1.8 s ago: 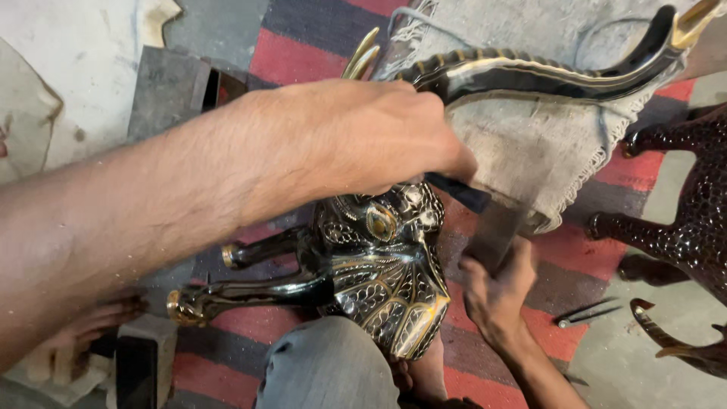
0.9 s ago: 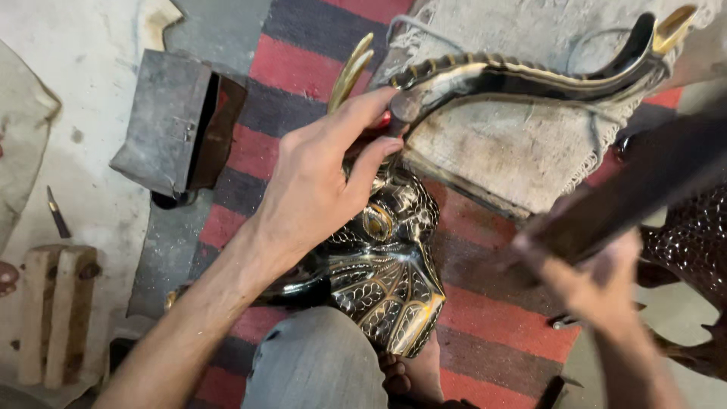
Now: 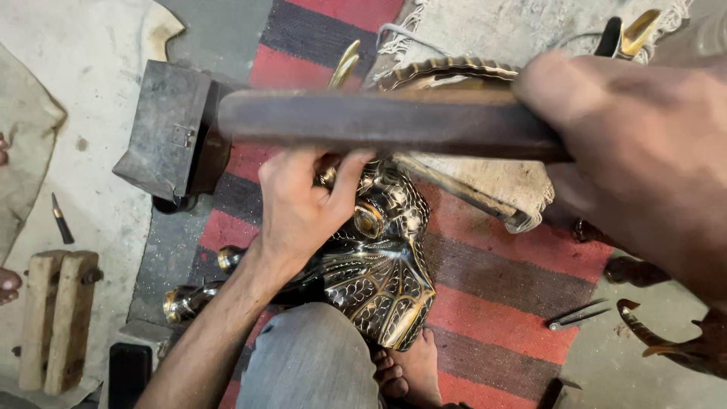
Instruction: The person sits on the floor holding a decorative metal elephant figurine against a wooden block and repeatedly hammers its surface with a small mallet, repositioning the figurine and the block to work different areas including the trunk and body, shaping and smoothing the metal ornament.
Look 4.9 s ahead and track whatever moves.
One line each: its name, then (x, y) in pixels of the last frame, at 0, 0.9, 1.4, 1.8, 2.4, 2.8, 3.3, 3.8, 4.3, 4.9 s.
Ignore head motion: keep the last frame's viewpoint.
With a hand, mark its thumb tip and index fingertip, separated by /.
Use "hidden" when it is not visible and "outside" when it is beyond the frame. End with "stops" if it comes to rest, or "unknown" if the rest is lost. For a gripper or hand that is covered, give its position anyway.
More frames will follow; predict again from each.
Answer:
dark wooden mallet stick: (415, 123) (374, 139) (497, 75) (462, 115) (561, 193) (579, 256) (576, 204) (569, 240) (540, 163) (613, 167)
small dark engraving chisel with red band: hidden hidden (402, 132) (416, 141) (435, 174) (432, 192) (458, 139) (461, 175) (461, 167) (450, 137)
left hand: (364, 149)/(350, 129) (360, 155)/(354, 135) (393, 150)/(397, 122) (394, 158)/(430, 122) (397, 159)/(446, 160) (389, 169)/(417, 178) (418, 137)/(481, 126) (421, 139)/(475, 145) (425, 144)/(454, 151) (404, 135)/(464, 118)
right hand: (551, 166)/(556, 101) (501, 154)/(489, 74) (548, 138)/(606, 89) (526, 189)/(561, 159) (477, 254)/(501, 235) (455, 261)/(478, 248) (480, 265)/(486, 244) (469, 268)/(487, 254) (477, 258)/(499, 246) (513, 204)/(548, 200)

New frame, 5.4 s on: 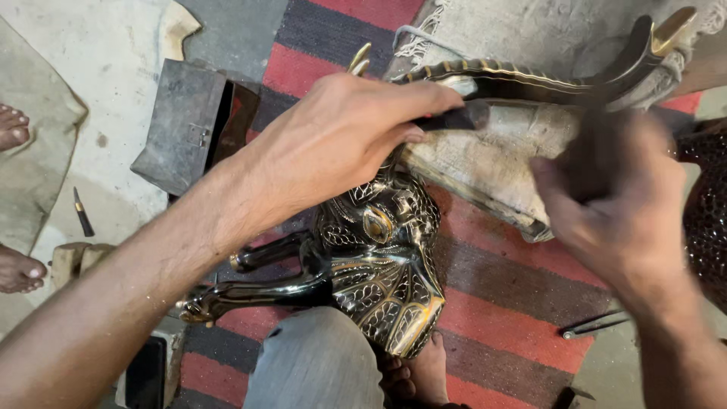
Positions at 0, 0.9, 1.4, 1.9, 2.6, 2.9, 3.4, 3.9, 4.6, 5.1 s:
dark wooden mallet stick: (602, 114) (551, 54) (628, 61) (591, 74) (626, 71) (652, 47) (555, 58) (397, 104) (397, 98) (376, 59)
small dark engraving chisel with red band: (443, 119) (354, 100) (381, 118) (407, 129) (413, 134) (397, 133) (391, 130) (370, 135) (344, 140) (364, 122)
left hand: (415, 137)/(446, 102) (365, 122)/(359, 80) (377, 143)/(374, 98) (392, 151)/(407, 105) (394, 152)/(416, 109) (385, 155)/(397, 109) (375, 153)/(381, 113) (362, 147)/(358, 113) (358, 147)/(349, 124) (371, 145)/(360, 110)
right hand: (546, 162)/(569, 156) (552, 134)/(598, 98) (572, 151)/(595, 125) (565, 148)/(598, 123) (525, 146)/(566, 134) (572, 120)/(604, 104) (538, 132)/(586, 97) (513, 127)/(524, 70) (534, 110)/(530, 75) (522, 126)/(513, 69)

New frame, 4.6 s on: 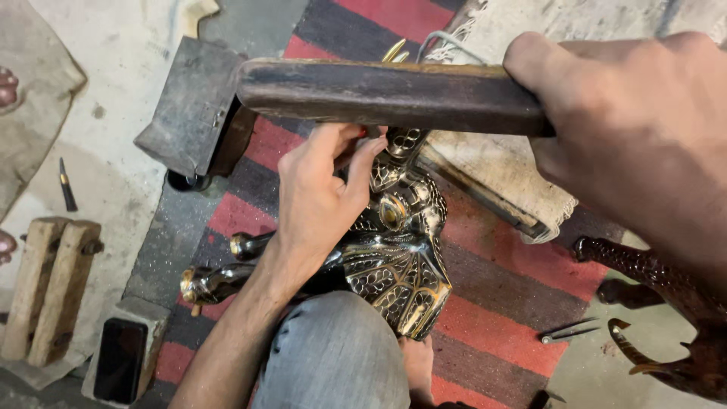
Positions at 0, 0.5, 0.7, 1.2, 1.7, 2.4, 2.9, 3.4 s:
dark wooden mallet stick: (420, 98) (405, 59) (411, 95) (457, 81) (514, 88) (622, 255) (587, 309) (629, 216)
small dark engraving chisel with red band: (363, 133) (387, 117) (386, 134) (399, 121) (421, 130) (446, 188) (439, 206) (406, 126)
left hand: (376, 141)/(370, 118) (390, 140)/(385, 105) (395, 141)/(390, 107) (398, 143)/(401, 105) (408, 150)/(421, 117) (392, 165)/(455, 178) (417, 191)/(448, 202) (401, 155)/(399, 111)
right hand: (545, 122)/(547, 89) (533, 135)/(531, 82) (537, 137)/(523, 91) (549, 123)/(567, 87) (545, 160)/(576, 139) (501, 228)/(527, 234) (485, 246)/(509, 247) (548, 236)/(571, 210)

